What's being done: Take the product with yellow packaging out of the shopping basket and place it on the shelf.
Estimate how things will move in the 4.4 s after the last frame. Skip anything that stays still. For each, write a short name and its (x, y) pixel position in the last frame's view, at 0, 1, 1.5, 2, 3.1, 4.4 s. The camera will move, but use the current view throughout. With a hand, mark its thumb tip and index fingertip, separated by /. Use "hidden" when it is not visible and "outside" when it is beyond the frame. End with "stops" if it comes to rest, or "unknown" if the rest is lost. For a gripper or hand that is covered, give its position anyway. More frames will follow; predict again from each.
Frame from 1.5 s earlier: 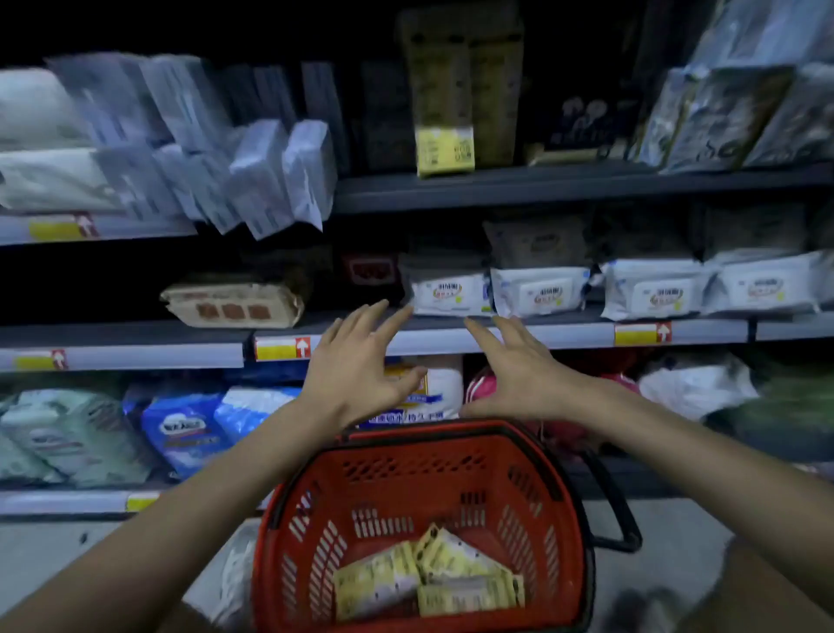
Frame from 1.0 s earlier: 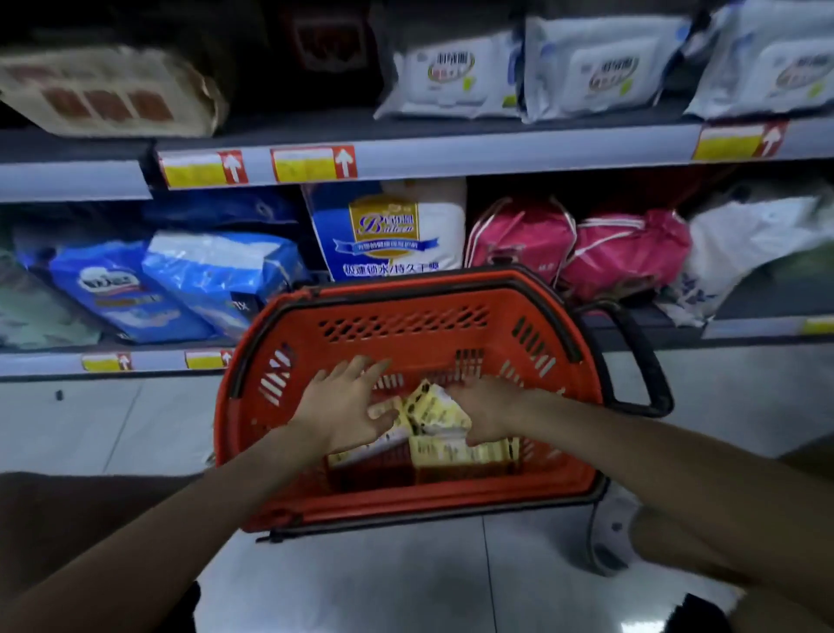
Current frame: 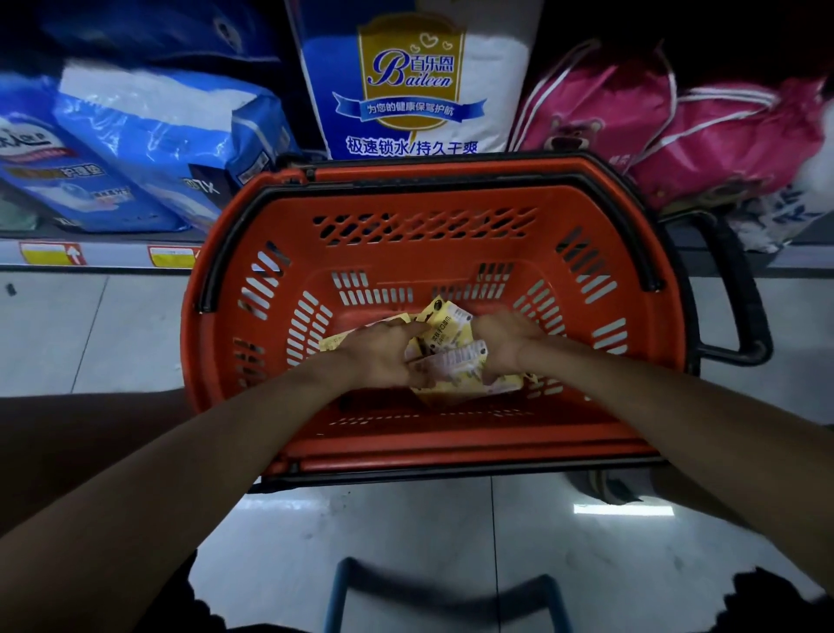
yellow wet wipes pack: (453, 364) (556, 162) (612, 167) (698, 170) (672, 16) hidden
left hand: (433, 382)/(428, 321) (509, 281)/(487, 238) (566, 308)/(540, 242) (593, 313)/(586, 203) (582, 160)/(575, 115) unknown
right hand: (482, 383)/(480, 338) (578, 99)/(667, 48) (534, 176)/(555, 141) (659, 149)/(609, 131) (681, 155)/outside unknown

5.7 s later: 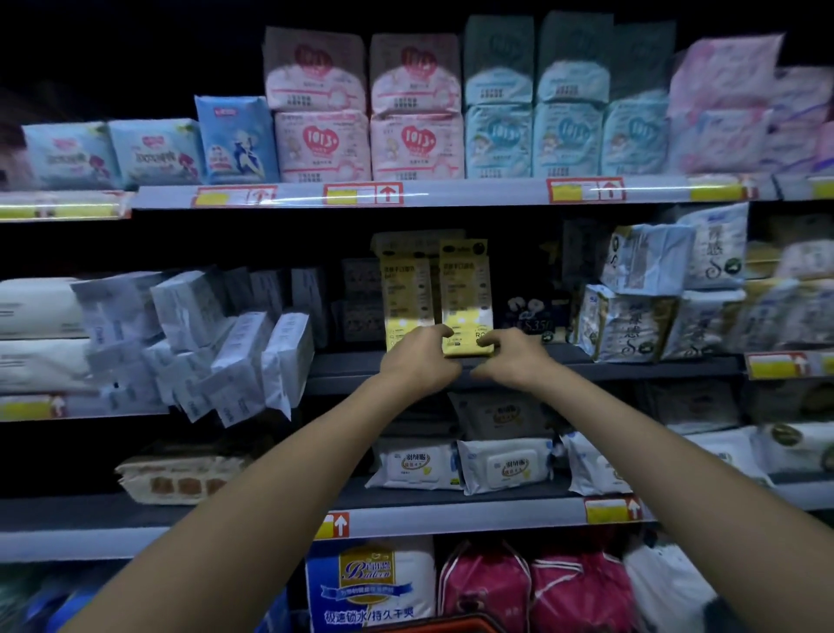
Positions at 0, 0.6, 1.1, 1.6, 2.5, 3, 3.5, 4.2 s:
left hand: (453, 363)/(449, 326) (428, 532)/(418, 454) outside outside outside outside outside outside
right hand: (471, 373)/(480, 341) (453, 586)/(453, 474) outside outside outside unknown

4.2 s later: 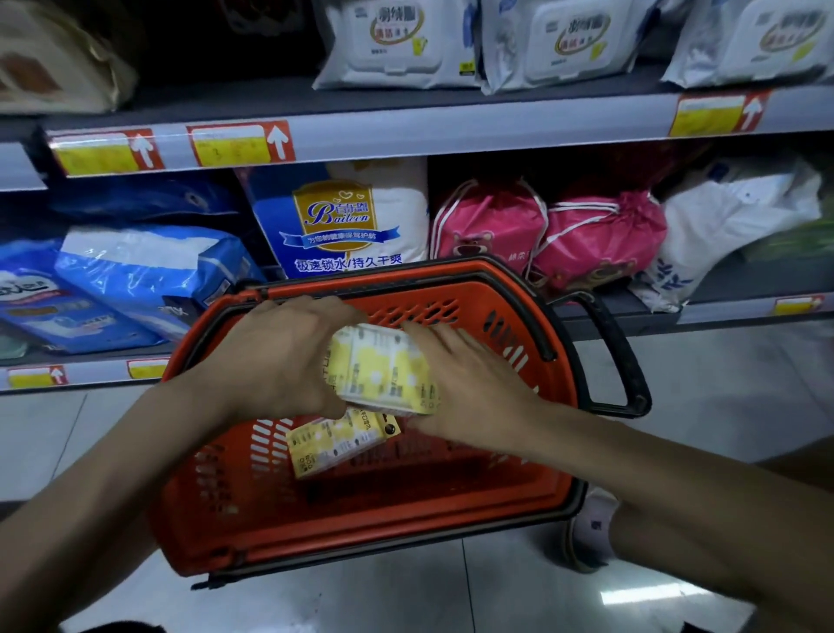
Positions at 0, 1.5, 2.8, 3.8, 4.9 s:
yellow wet wipes pack: (371, 369) (407, 178) hidden outside outside
left hand: (355, 409)/(372, 313) (414, 271)/(406, 208) outside outside (356, 278)/(324, 149)
right hand: (406, 426)/(405, 318) (403, 268)/(412, 220) unknown

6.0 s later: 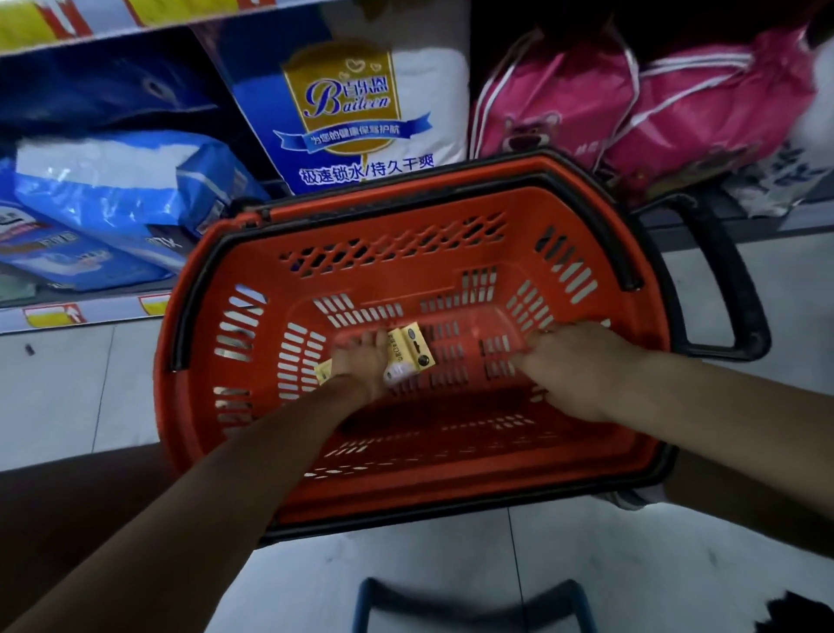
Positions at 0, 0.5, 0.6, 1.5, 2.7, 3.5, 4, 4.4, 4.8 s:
yellow wet wipes pack: (384, 358) (391, 349) (392, 340) (402, 209) (527, 81) hidden hidden hidden hidden
left hand: (390, 386)/(376, 328) (410, 371)/(376, 324) (420, 353)/(375, 309) (433, 169)/(426, 193) (433, 114)/(481, 138) unknown
right hand: (548, 380)/(515, 363) (520, 362)/(498, 337) (504, 360)/(482, 318) (404, 235)/(429, 191) (583, 70)/(507, 73) unknown

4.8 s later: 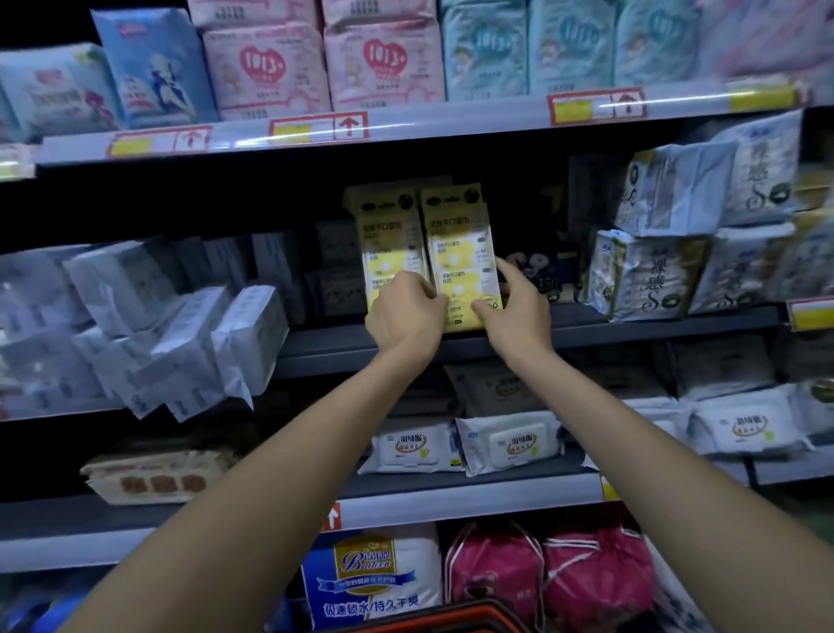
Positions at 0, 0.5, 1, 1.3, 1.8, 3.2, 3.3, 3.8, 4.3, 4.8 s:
yellow wet wipes pack: (392, 251) (394, 262) stops
pale blue tissue pack: (250, 338) (250, 338) (250, 338) (250, 338) (250, 338) (227, 331) (228, 328) (234, 313) (201, 306) (200, 315)
pale blue tissue pack: (190, 350) (190, 350) (190, 350) (190, 350) (190, 350) (190, 350) (182, 335) (196, 320) (162, 316) hidden
pale blue tissue pack: (134, 369) (134, 369) (134, 369) (134, 369) (134, 369) outside (15, 350) outside outside outside
pale blue tissue pack: (99, 359) (99, 359) (99, 359) (99, 359) (99, 359) (76, 343) (89, 340) (90, 332) (31, 350) (31, 350)
pale blue tissue pack: (52, 369) (52, 369) (52, 369) (52, 369) (52, 369) (41, 366) (53, 362) (53, 349) (34, 356) (43, 361)
pale blue tissue pack: (123, 287) (123, 287) (123, 287) (123, 287) (123, 287) (123, 287) (123, 287) (112, 280) (89, 282) (86, 280)
pale blue tissue pack: (36, 290) (36, 290) (36, 290) (36, 290) (36, 290) (36, 290) (36, 290) (21, 279) outside (1, 282)
left hand: (437, 295)/(438, 308) (421, 336)/(398, 297) (139, 479)/(116, 383) outside outside (167, 375)/(86, 320) (175, 369)/(101, 318) (171, 342)/(107, 300) (63, 358)/(25, 295) (14, 301)/outside
right hand: (474, 301)/(492, 258) (422, 310)/(460, 260) (146, 414)/(237, 288) outside outside (168, 385)/(193, 304) (171, 371)/(192, 297) (186, 342)/(206, 288) (137, 330)/(162, 275) (76, 307)/(136, 259)

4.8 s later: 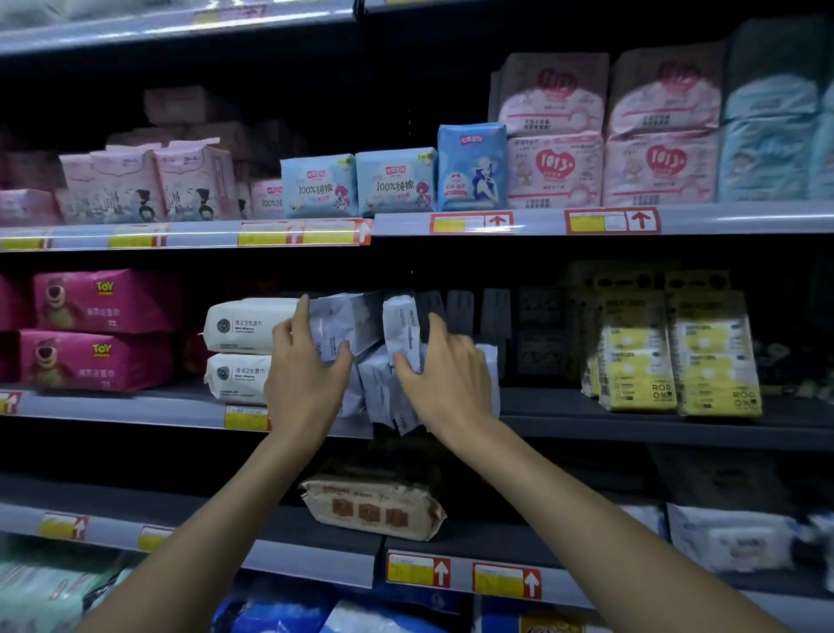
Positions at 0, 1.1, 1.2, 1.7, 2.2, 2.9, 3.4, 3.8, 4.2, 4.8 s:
pale blue tissue pack: (486, 372) (486, 372) (486, 372) (480, 369) (481, 380) (475, 377) (491, 375) (491, 389) stops
pale blue tissue pack: hidden (413, 376) (410, 383) (443, 373) (446, 381) (440, 380) (457, 367) hidden hidden hidden
pale blue tissue pack: (405, 398) (405, 398) (405, 398) (417, 370) (425, 369) (417, 374) (403, 389) stops
pale blue tissue pack: (403, 330) (383, 330) (382, 331) (381, 328) (382, 328) stops
left hand: (345, 341)/(302, 297) (339, 358)/(304, 325) (362, 379)/(323, 329) (420, 393)/(397, 347) (420, 397)/(401, 354) (426, 399)/(403, 349) (479, 390)/(468, 344) (506, 335)/(488, 324) (474, 339)/(465, 359) (472, 342)/(466, 359)
right hand: (399, 353)/(434, 316) (406, 359)/(419, 322) (429, 372)/(446, 324) (437, 394)/(458, 350) (440, 378)/(466, 357) (440, 387)/(453, 364) (502, 346)/(498, 336) (501, 340)/(517, 354) (494, 344)/(500, 355) (486, 326)/(491, 319)

